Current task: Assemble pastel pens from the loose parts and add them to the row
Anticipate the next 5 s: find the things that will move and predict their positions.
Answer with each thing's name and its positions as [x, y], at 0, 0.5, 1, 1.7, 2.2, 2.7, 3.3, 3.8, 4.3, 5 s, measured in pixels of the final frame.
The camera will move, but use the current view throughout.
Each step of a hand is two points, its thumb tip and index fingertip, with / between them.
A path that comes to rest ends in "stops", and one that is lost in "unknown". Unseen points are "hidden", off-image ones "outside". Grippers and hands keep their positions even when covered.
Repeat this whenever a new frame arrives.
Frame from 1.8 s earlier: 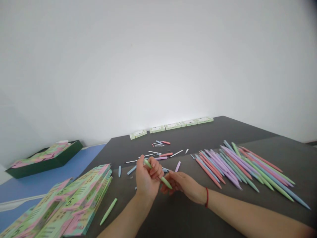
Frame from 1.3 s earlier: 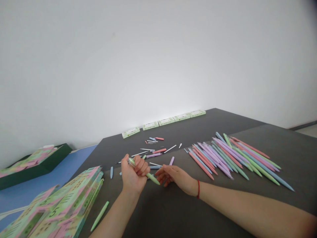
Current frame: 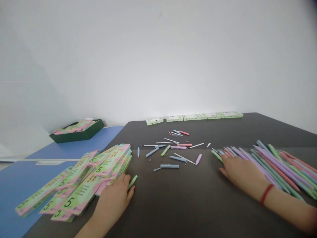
assembled green pen: [218, 157] [223, 162] stops
green tapered pen grip: [132, 182] [167, 183] [180, 168] [176, 165] stops
green pen barrel: [165, 151] [165, 151] [165, 151] [185, 154] [187, 177] [188, 180] [183, 186] [190, 185] [185, 190] [189, 189]
left hand: [131, 185]/[130, 185] [163, 186]/[165, 187] [176, 173]/[178, 171] [181, 177]/[181, 176] [184, 177]/[186, 182] [183, 178]/[182, 184] [182, 189]/[181, 187] [186, 186]/[181, 191] [188, 199]/[180, 201] [186, 188]/[189, 193]
right hand: [223, 167]/[224, 164] [194, 179]/[191, 178] [171, 149]/[168, 149] [185, 155]/[183, 158] [186, 177]/[178, 174] [187, 180]/[178, 176] [181, 188]/[178, 187] [185, 186]/[182, 186] [195, 196]/[188, 195] [198, 145]/[199, 144]

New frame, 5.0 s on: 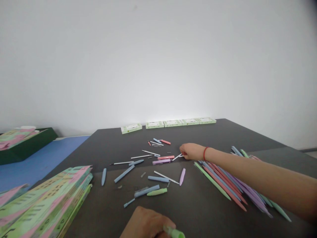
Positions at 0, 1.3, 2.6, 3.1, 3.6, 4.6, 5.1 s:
green pen barrel: [174, 233] hidden [175, 232] [173, 230] [173, 198] [174, 192] [172, 192]
blue pen barrel: [124, 173] [124, 173] [124, 173] [124, 173] [124, 173] [132, 171] [151, 209]
blue pen barrel: [158, 178] [158, 178] [158, 178] [146, 175] stops
purple pen barrel: [161, 161] [161, 161] [152, 169] [150, 163] stops
pink pen barrel: [166, 157] [166, 158] [162, 166] [159, 162] [163, 161] stops
pink tapered pen grip: [165, 142] hidden [165, 160] [158, 143] [152, 130] stops
white ink refill: [166, 177] [166, 177] [165, 182] [157, 171] stops
blue tapered pen grip: [157, 141] [150, 154] [152, 150] stops
small white pen cam: [191, 156] [191, 156] [172, 184] [168, 178] [164, 172] stops
white ink refill: [151, 153] [151, 153] [151, 153] [141, 157] [145, 154] stops
left hand: [170, 230]/[174, 234] [176, 231]/[172, 236] [172, 233]/[174, 237] [172, 236]/[175, 236] [159, 210]/[156, 219] [125, 178]/[126, 179] [142, 212]/[148, 212]
right hand: [181, 157]/[181, 154] [165, 151]/[160, 150] [175, 193]/[168, 168] [160, 168]/[157, 157] [187, 189]/[173, 185] [184, 191]/[177, 189] [179, 197]/[173, 191]

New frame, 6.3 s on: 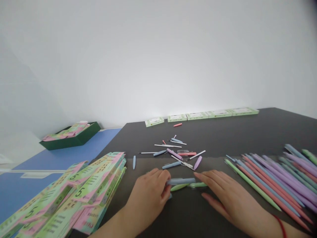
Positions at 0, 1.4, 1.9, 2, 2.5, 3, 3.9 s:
blue pen barrel: [169, 196] [161, 200] [158, 202] stops
blue pen barrel with clear clip: [181, 181] [194, 192] [193, 192] [194, 195] [190, 199] [192, 207] [192, 198]
purple pen barrel: [174, 154] [174, 154] [174, 154] [176, 155] [168, 163] stops
left hand: [166, 185]/[168, 186] [162, 200]/[165, 199] [161, 157]/[166, 157] [169, 154]/[175, 154] [164, 156]/[166, 158] [144, 179]/[148, 181] [150, 190]/[152, 191]
right hand: [205, 194]/[194, 178] [204, 194]/[201, 197] [206, 193]/[197, 191] [206, 195]/[195, 190] [204, 199]/[196, 197] [204, 206]/[196, 205] [205, 200]/[198, 200]

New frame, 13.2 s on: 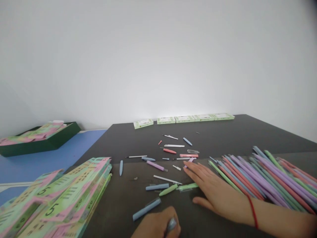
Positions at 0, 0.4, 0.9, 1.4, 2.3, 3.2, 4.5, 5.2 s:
green tapered pen grip: [168, 190] [168, 190] [175, 181] stops
green pen barrel: [189, 186] [182, 176] [183, 182] [184, 172] stops
blue pen barrel: [147, 209] [150, 205] [161, 172] [160, 179] [158, 176] stops
blue pen barrel with clear clip: hidden [144, 200] [150, 189] [154, 179] [158, 204] [162, 200] [162, 192] [161, 188]
blue pen barrel: [158, 187] [158, 187] [165, 165] [163, 169] stops
small blue pen plunger: hidden hidden hidden hidden hidden [180, 191] [179, 185] [175, 196]
right hand: [194, 198]/[183, 170] [185, 173]/[181, 156] [180, 174]/[174, 174] [176, 163]/[173, 165] [185, 193]/[182, 194] [181, 188]/[179, 196] [181, 184]/[180, 191] [177, 197]/[174, 196]

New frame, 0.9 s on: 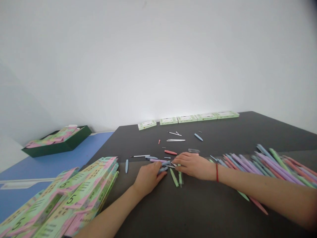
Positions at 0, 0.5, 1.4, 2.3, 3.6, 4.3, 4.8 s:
green pen barrel: [180, 178] [178, 168] stops
blue pen barrel with clear clip: [152, 185] [157, 176] [158, 197] [162, 194] [162, 187] [161, 184] [161, 184]
small blue pen plunger: hidden hidden hidden [178, 186] [177, 181] [174, 191] [174, 190]
left hand: [164, 173]/[162, 171] [157, 178]/[158, 176] [165, 183]/[169, 184] [166, 182]/[169, 187] [175, 186]/[173, 193] [172, 182]/[168, 190] [172, 182]/[167, 190]
right hand: [181, 172]/[175, 171] [177, 162]/[175, 163] [182, 188]/[180, 189] [179, 184]/[177, 191] [178, 180]/[178, 186] [175, 192]/[173, 191] [175, 191]/[172, 191]

